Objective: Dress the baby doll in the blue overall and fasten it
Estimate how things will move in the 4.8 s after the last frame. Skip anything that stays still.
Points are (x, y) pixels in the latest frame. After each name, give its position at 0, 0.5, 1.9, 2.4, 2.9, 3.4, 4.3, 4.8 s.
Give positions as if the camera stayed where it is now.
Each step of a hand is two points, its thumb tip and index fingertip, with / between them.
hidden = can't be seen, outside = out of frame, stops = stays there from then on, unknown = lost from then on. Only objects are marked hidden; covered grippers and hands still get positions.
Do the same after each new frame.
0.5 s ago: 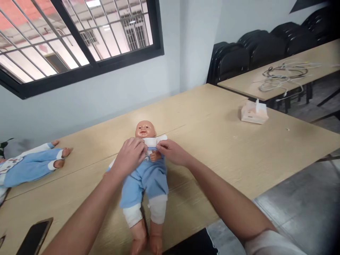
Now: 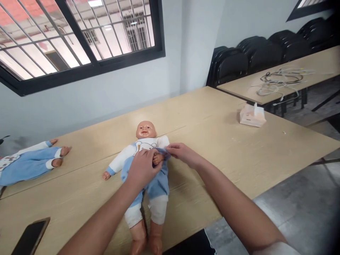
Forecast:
left hand: (160, 161)/(159, 155) (158, 167)/(161, 159) (158, 154)/(159, 154) (154, 159)/(156, 156) (154, 146)/(154, 142) (158, 151)/(160, 147) (160, 145)/(162, 144) (168, 168)/(169, 158)
right hand: (165, 149)/(168, 154) (168, 146)/(171, 148) (167, 155)/(166, 153) (161, 157)/(164, 152) (161, 158)/(161, 154) (169, 150)/(168, 151) (166, 150)/(166, 148) (171, 145)/(174, 151)

